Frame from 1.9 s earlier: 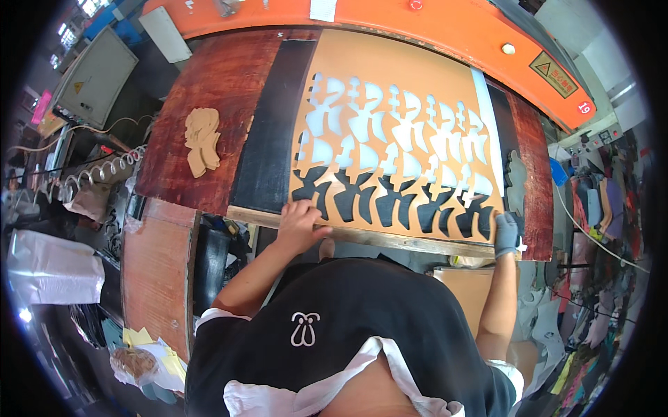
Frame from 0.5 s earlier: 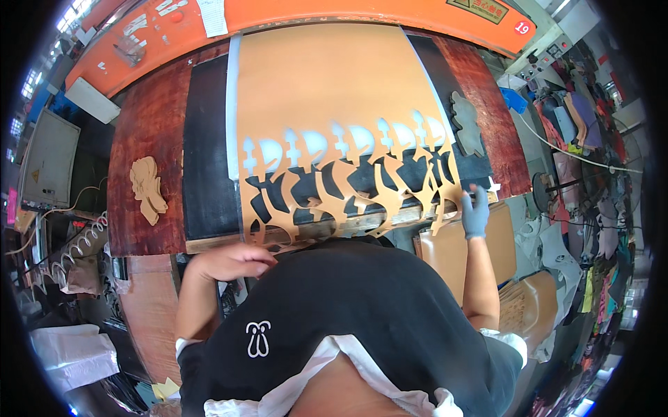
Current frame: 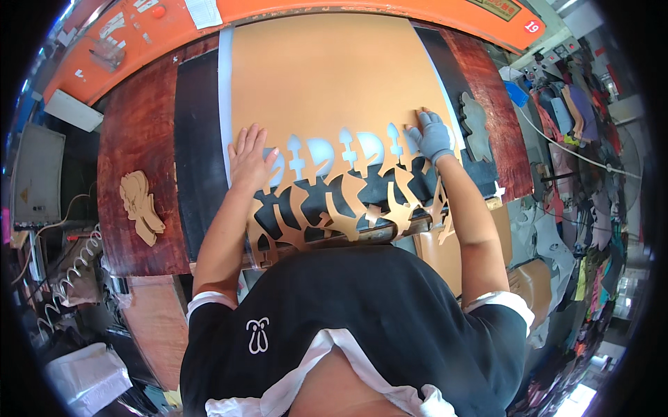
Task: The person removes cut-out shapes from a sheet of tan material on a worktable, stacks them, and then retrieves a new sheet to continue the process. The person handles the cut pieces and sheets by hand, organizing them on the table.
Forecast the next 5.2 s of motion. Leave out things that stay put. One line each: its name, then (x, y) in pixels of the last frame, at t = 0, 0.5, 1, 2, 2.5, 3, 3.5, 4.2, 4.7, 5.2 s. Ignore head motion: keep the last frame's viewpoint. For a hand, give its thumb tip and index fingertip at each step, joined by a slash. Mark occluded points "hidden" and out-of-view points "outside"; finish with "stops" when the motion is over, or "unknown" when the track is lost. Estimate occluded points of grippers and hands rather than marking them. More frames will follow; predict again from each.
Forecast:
grey metal cutting die: (475, 127) (475, 127) (468, 121) (310, 84) (258, 102) (256, 103) (256, 103) (256, 103) (251, 97) (250, 96)
left hand: (274, 152)/(263, 129) (259, 155)/(251, 133) (259, 158)/(246, 139) (255, 187)/(250, 173) (255, 185)/(252, 174) (233, 145)/(227, 132) (239, 88)/(232, 77) (237, 94)/(233, 80) (226, 87)/(225, 76) (226, 83)/(225, 73)
right hand: (409, 128)/(420, 113) (433, 113)/(439, 104) (456, 129)/(476, 116) (304, 95)/(329, 68) (272, 100)/(283, 83) (287, 138)/(292, 115) (287, 137)/(291, 123) (284, 135)/(287, 119) (386, 171)/(379, 154) (423, 243)/(419, 242)

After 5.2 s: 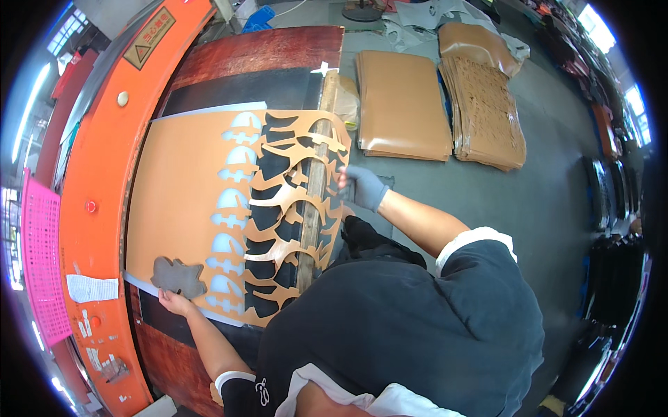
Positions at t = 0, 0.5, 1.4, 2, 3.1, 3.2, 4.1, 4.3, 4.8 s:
left hand: (166, 291)/(159, 289) (164, 291)/(158, 288) (161, 291)/(158, 291) (202, 317)/(192, 320) (260, 338)/(249, 343) (260, 336)/(248, 341) (339, 182)/(332, 171) (383, 160)/(377, 149) (419, 138)/(414, 136)
right hand: (342, 169)/(340, 173) (349, 181)/(350, 190) (302, 207)/(314, 219) (303, 217)/(316, 229) (338, 195)/(337, 196) (343, 192)/(341, 192) (375, 178)/(375, 180) (394, 164)/(396, 166) (437, 118)/(439, 120)

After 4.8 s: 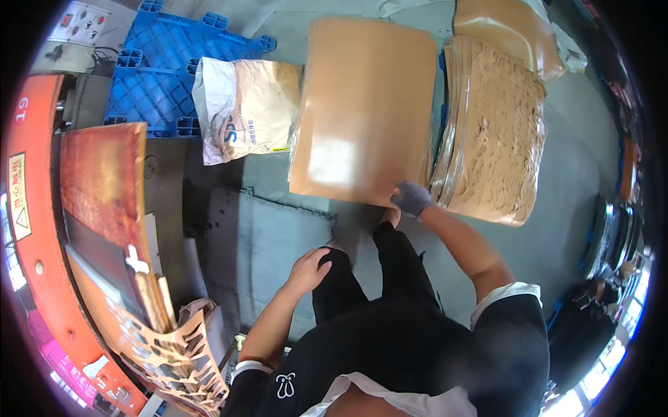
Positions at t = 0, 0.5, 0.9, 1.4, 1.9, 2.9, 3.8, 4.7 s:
glossy uncut tan sheet: (363, 113) (363, 113) (363, 113) (363, 113) (351, 134) (344, 138) (341, 140) (361, 112)
left hand: (329, 264)/(327, 252) (342, 164)/(334, 151) (339, 165)/(332, 152) (299, 178)/(284, 174) (291, 186)/(286, 193) (291, 191)/(287, 198) (288, 191)/(287, 193) (313, 92)/(311, 90)
right hand: (391, 199)/(396, 195) (380, 122)/(383, 107) (365, 104)/(366, 89) (364, 98)/(365, 84) (365, 95)/(365, 82) (367, 93)/(366, 82) (311, 174)/(302, 165) (398, 72)/(402, 61)

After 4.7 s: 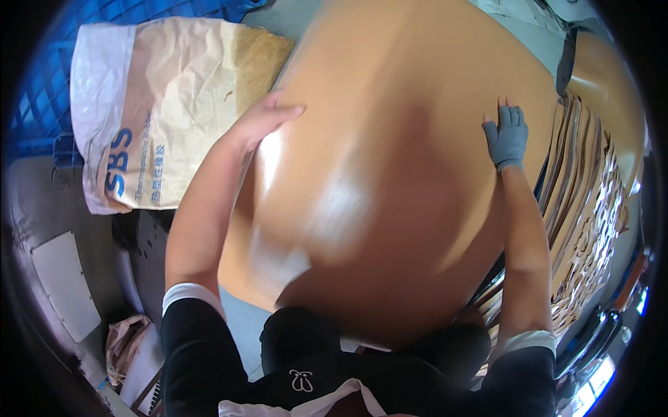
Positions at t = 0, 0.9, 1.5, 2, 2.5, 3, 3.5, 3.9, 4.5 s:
glossy uncut tan sheet: (391, 167) (400, 157) (402, 145) (405, 143) (410, 139) (412, 137) (413, 136) (421, 137) (425, 140)
left hand: (301, 109)/(301, 99) (296, 117)/(297, 106) outside outside/(377, 4) (370, 5)/(381, 7) (384, 11)/outside outside outside/(401, 2) (398, 10)/(406, 8)
right hand: (486, 118)/(501, 100) (487, 110)/(503, 93) (486, 111)/(503, 94) (489, 109)/(504, 92) (487, 108)/(503, 92) (486, 109)/(501, 93) (486, 107)/(501, 92) stops

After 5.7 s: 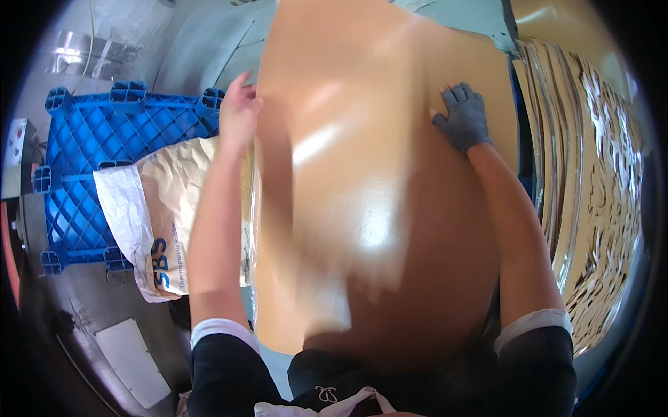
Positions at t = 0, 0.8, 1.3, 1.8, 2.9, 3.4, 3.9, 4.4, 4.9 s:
glossy uncut tan sheet: (378, 177) (389, 201) (388, 226) (384, 246) (379, 250) (373, 246) (381, 239) (380, 228) (383, 238)
left hand: (269, 100)/(258, 77) (368, 231)/(360, 205) (365, 255)/(349, 231) (368, 297)/(357, 276) (367, 300)/(358, 282) (367, 301)/(358, 282) (368, 303)/(358, 285) (373, 306)/(363, 288) (377, 306)/(368, 288)
right hand: (436, 112)/(446, 89) (482, 235)/(492, 224) (483, 261)/(480, 253) (481, 269)/(478, 249) (468, 284)/(468, 262) (466, 268)/(465, 257) (482, 238)/(474, 231) (505, 152)/(499, 133) (512, 192)/(493, 151)

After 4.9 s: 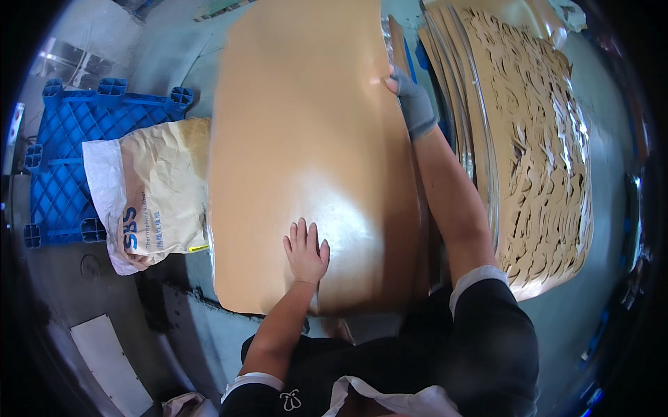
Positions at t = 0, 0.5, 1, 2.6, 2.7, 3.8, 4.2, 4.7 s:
glossy uncut tan sheet: (311, 162) (294, 153) (150, 243) stops
left hand: (324, 243)/(312, 225) (326, 241)/(315, 225) (323, 240)/(315, 223) outside outside unknown
right hand: (388, 83)/(370, 66) (376, 99)/(357, 86) (425, 147)/(425, 153) (353, 387)/(366, 360) (341, 397)/(354, 371) unknown

